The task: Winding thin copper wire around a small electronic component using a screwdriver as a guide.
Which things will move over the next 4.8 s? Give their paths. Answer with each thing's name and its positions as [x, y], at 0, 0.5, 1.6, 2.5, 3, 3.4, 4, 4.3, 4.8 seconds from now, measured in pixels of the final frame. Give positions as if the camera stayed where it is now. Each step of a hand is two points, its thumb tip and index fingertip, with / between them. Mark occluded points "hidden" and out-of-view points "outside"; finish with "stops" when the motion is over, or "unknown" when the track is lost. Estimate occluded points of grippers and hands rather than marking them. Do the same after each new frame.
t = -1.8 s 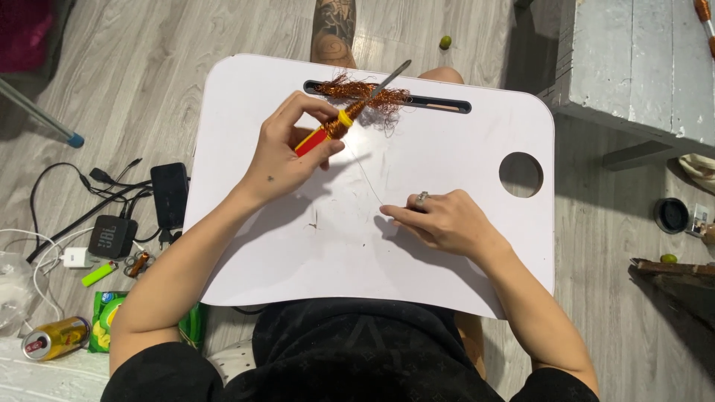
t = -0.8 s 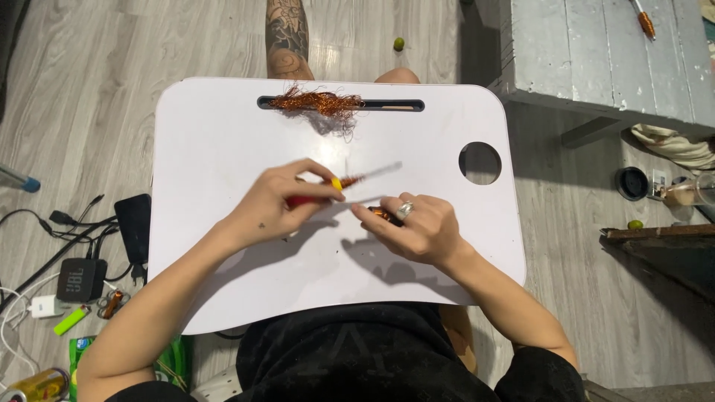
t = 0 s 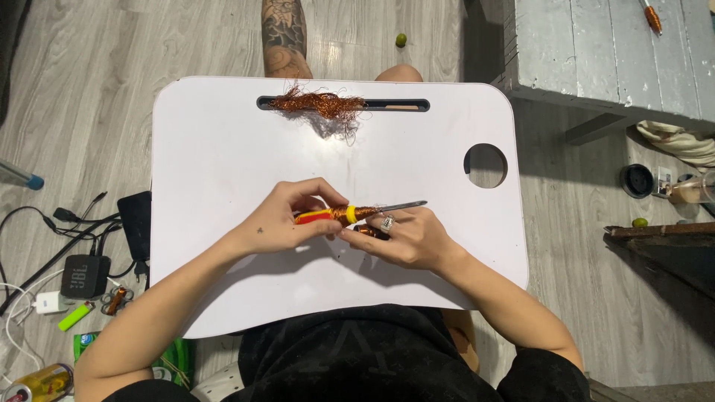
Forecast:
red and yellow screwdriver: [352, 213] [345, 190] [303, 147] [271, 137] [347, 276] [340, 203] [333, 204] [351, 262] [348, 221]
small copper-wound motor rotor: [372, 232] [378, 214] [369, 231] [382, 221] [400, 196] [410, 204] [379, 226] [375, 225] [363, 255]
left hand: [339, 228]/[346, 205] [339, 202]/[336, 182] [297, 157]/[293, 145] [253, 138]/[270, 136] [345, 275]/[347, 250] [330, 221]/[332, 204] [321, 217]/[322, 208] [337, 269]/[351, 199] [337, 229]/[341, 221]
right hand: [355, 240]/[341, 234] [358, 221]/[346, 208] [353, 241]/[346, 192] [366, 221]/[353, 214] [381, 189]/[382, 177] [390, 194]/[391, 179] [360, 224]/[353, 212] [359, 228]/[358, 213] [354, 249]/[354, 242]

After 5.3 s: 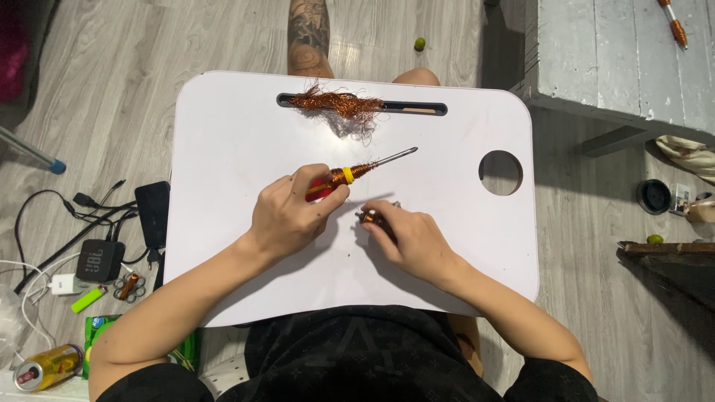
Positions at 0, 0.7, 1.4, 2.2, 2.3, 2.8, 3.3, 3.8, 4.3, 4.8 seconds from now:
red and yellow screwdriver: [350, 174] [315, 138] [292, 123] [299, 123] [302, 126] [356, 262] [360, 268] [349, 176] [355, 189] [361, 233]
small copper-wound motor rotor: [378, 223] [380, 235] [400, 207] [400, 208] [399, 206] [400, 200] [411, 206] [403, 214] [383, 226] [385, 244]
left hand: [332, 189]/[345, 187] [306, 149]/[306, 152] [285, 134]/[284, 135] [282, 133]/[282, 122] [285, 135]/[286, 126] [333, 271]/[362, 203] [342, 277]/[367, 245] [340, 199]/[343, 188] [335, 199]/[341, 189] [347, 228]/[354, 223]
right hand: [367, 225]/[366, 208] [376, 225]/[355, 200] [398, 187]/[379, 183] [384, 205]/[376, 200] [387, 200]/[378, 198] [398, 190]/[388, 198] [412, 186]/[389, 198] [402, 205]/[384, 208] [377, 221]/[360, 224] [371, 243]/[369, 256]

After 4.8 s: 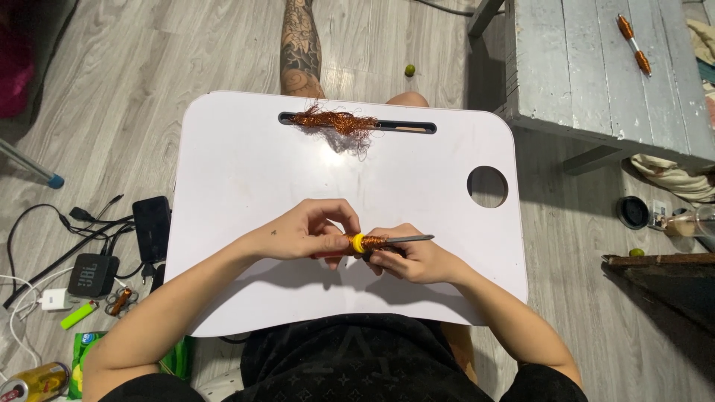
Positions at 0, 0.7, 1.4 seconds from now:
red and yellow screwdriver: [360, 243] [355, 200] [348, 192]
small copper-wound motor rotor: [382, 254] [382, 237] [391, 216]
left hand: [347, 238]/[353, 235] [351, 216]/[358, 203] [343, 208]/[348, 182]
right hand: [369, 252]/[367, 265] [368, 249]/[365, 216] [378, 219]/[374, 199]

